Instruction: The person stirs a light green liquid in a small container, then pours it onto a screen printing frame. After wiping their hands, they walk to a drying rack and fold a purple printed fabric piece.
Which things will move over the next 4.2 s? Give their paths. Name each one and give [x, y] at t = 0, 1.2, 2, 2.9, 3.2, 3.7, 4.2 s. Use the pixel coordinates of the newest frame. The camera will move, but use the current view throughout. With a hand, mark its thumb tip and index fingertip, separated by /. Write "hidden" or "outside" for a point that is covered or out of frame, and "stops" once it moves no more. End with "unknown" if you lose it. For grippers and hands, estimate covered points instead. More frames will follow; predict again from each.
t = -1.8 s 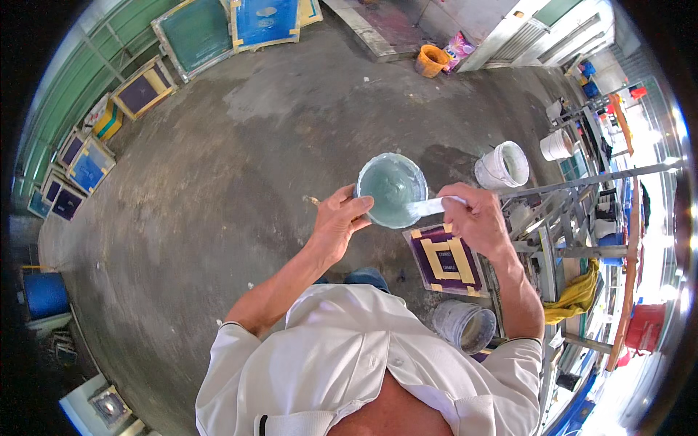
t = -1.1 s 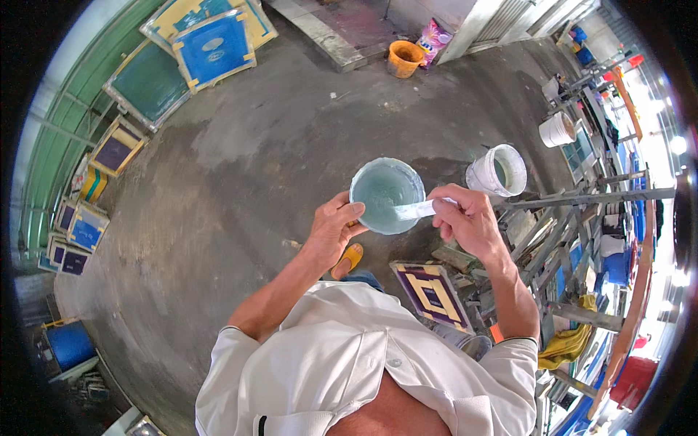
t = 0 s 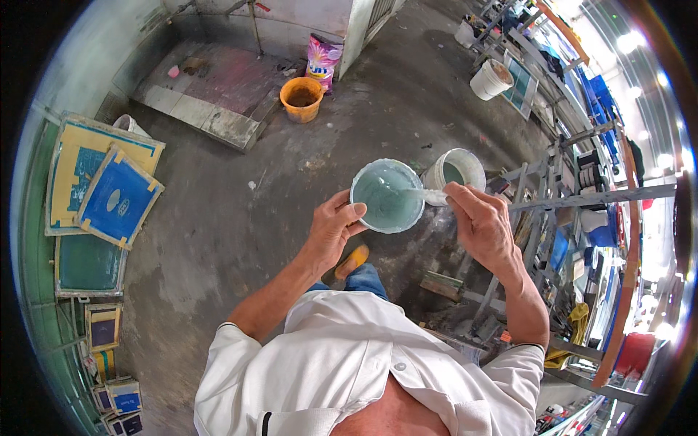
small round plastic container: [387, 196] [456, 79] [451, 34] [467, 15] [464, 4] outside outside
translucent white stirring stick: [425, 195] [480, 69] [471, 37] [476, 11] outside outside outside
left hand: [362, 207]/[363, 192] [444, 72]/[441, 79] [441, 27]/[438, 36] [459, 9]/[456, 16] outside/[454, 5] outside outside
right hand: [453, 199]/[447, 188] [496, 77]/[494, 70] [482, 37]/[479, 37] [488, 12]/[484, 12] [485, 0]/outside outside outside

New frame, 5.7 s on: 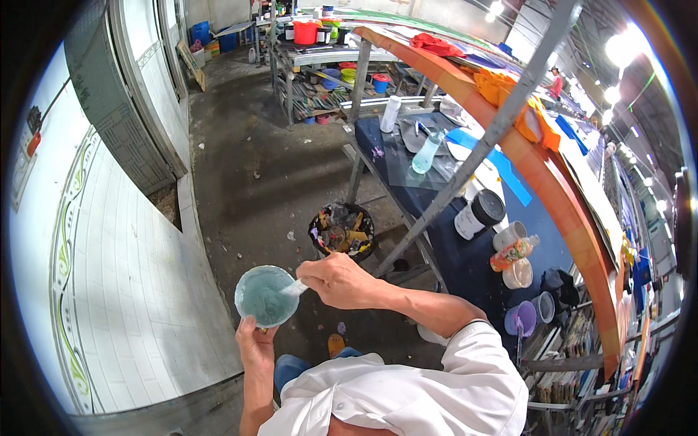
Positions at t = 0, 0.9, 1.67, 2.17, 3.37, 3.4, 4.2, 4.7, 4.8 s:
small round plastic container: [266, 296] [220, 175] [245, 110] [259, 88] [303, 66] stops
translucent white stirring stick: [292, 289] [220, 156] [253, 90] [265, 70] [313, 58] [313, 60] [312, 56] stops
left hand: [249, 317]/[254, 302] [202, 181]/[212, 182] [231, 113]/[237, 117] [246, 89]/[254, 95] [292, 64]/[299, 71] stops
right hand: [307, 278]/[302, 277] [236, 153]/[231, 149] [263, 86]/[259, 85] [275, 68]/[272, 65] [320, 57]/[317, 56] [321, 58]/[318, 57] [320, 53]/[319, 54] [319, 55]/[317, 56] [321, 51]/[320, 50]

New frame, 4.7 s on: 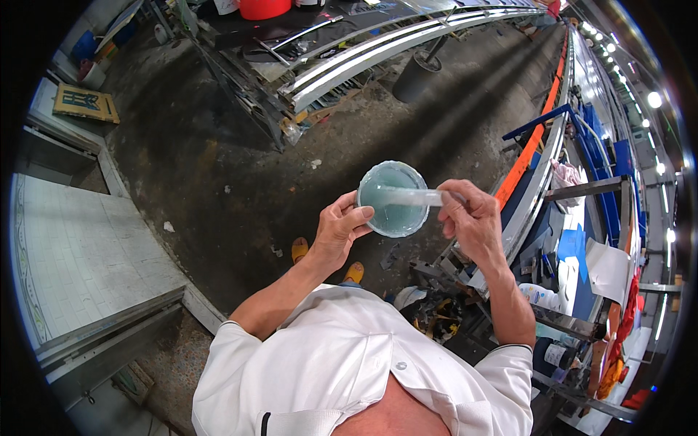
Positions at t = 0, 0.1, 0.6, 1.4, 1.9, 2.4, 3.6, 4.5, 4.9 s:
translucent white stirring stick: [414, 196] [422, 184] [419, 187] [405, 182] [408, 203] [414, 212] [427, 187] [418, 179] [420, 182]
right hand: [446, 199]/[438, 196] [455, 191]/[450, 185] [455, 193]/[450, 185] [443, 194]/[428, 184] [443, 203]/[430, 199] [441, 210]/[427, 206] [452, 194]/[450, 185] stops

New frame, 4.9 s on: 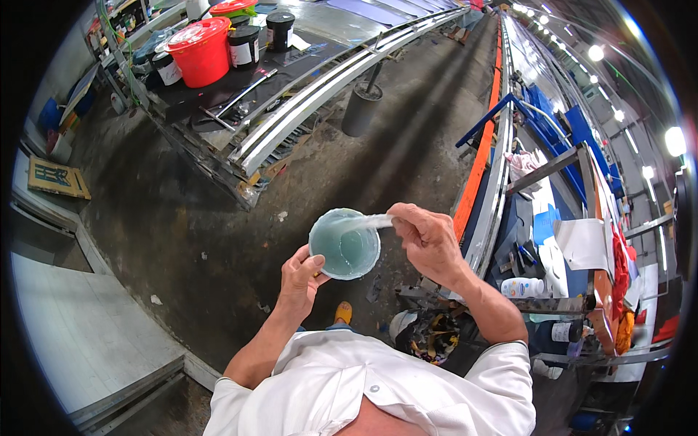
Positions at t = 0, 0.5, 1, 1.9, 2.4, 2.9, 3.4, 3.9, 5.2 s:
right hand: [399, 226]/[392, 219] [398, 221]/[392, 214] [395, 220]/[391, 212] [394, 227]/[390, 221] [402, 226]/[393, 220] [409, 221]/[400, 209] [412, 219]/[404, 211] [407, 222]/[400, 215] [401, 222]/[391, 211]

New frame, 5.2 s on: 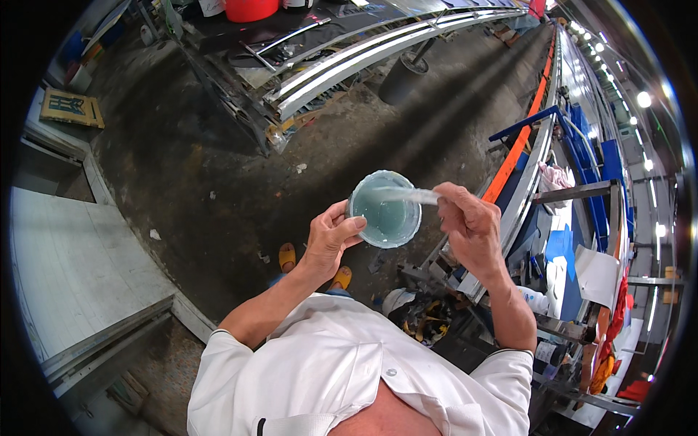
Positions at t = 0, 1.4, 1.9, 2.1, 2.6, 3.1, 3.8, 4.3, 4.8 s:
small round plastic container: [385, 209] [384, 216] [381, 212] [377, 209] [378, 203] [379, 197] [377, 191] [372, 195] [376, 201]
translucent white stirring stick: [410, 195] [395, 188] [404, 194] [407, 227] [395, 190] [395, 210] [407, 184] [408, 209] [396, 208]
left hand: [361, 221]/[364, 203] [356, 222]/[362, 206] [355, 219]/[360, 207] [352, 217]/[354, 202] [354, 214]/[358, 197] [354, 207]/[360, 192] [350, 199]/[357, 189] [347, 204]/[352, 192] [351, 210]/[354, 196]
right hand: [446, 206]/[440, 193] [443, 202]/[420, 187] [441, 207]/[427, 194] [435, 235]/[424, 221] [427, 198]/[420, 189] [431, 213]/[424, 201] [441, 198]/[430, 183] [434, 217]/[422, 203] [429, 216]/[421, 200]

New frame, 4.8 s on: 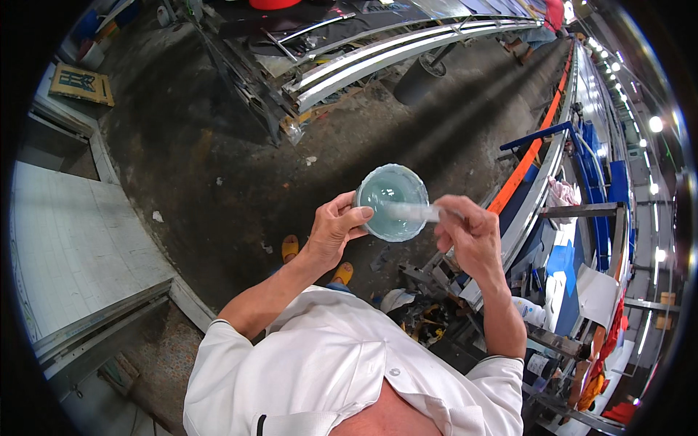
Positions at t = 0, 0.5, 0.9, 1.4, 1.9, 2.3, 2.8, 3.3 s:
small round plastic container: [392, 203] [392, 208] [391, 208] [390, 205] [381, 195] [368, 188] [355, 183] [396, 182]
translucent white stirring stick: [412, 211] [418, 195] [410, 225] [404, 203] [409, 179] [409, 194] [337, 169] [401, 146]
left hand: [368, 210]/[369, 195] [369, 216]/[370, 198] [371, 219]/[370, 200] [368, 214]/[370, 197] [356, 205]/[360, 188] [342, 200]/[347, 181] [324, 184]/[339, 175] [371, 178]/[379, 173]
right hand: [443, 222]/[437, 206] [450, 206]/[444, 192] [431, 230]/[427, 225] [434, 217]/[431, 203] [436, 193]/[434, 180] [450, 193]/[443, 193] [382, 184]/[354, 167] [423, 179]/[414, 150]

